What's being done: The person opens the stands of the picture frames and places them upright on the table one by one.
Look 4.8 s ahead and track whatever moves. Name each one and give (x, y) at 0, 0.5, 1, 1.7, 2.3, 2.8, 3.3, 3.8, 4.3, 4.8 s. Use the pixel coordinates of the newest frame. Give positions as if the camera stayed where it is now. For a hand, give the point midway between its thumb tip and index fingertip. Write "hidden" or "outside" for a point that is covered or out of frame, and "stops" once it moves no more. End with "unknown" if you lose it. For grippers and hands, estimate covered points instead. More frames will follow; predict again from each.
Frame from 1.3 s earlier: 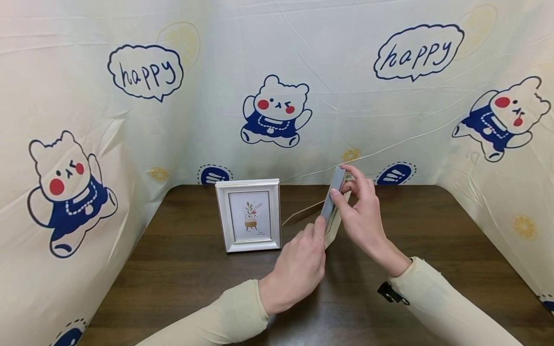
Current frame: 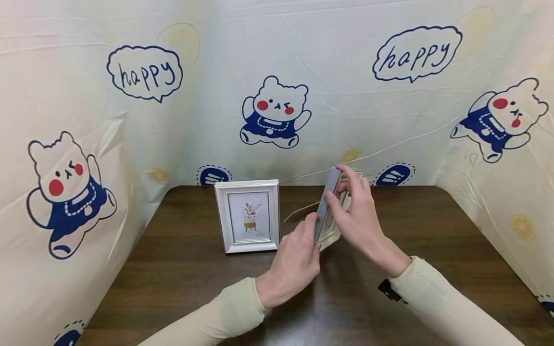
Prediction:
left hand: (311, 233) (311, 232) (309, 232) (309, 231) (307, 230) (306, 228) (305, 227) stops
right hand: (323, 179) (320, 181) (319, 180) (332, 177) (347, 176) (356, 176) (359, 178) (361, 180) (359, 183) (362, 187)

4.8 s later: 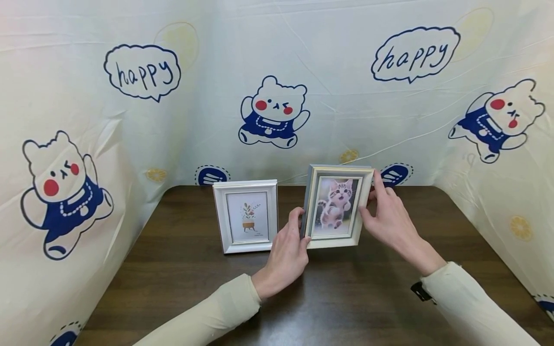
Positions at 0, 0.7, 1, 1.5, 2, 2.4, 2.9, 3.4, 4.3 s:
right hand: (361, 188) (363, 193) (362, 195) (362, 198) (360, 199) (358, 200) (357, 200) (356, 201) (363, 200)

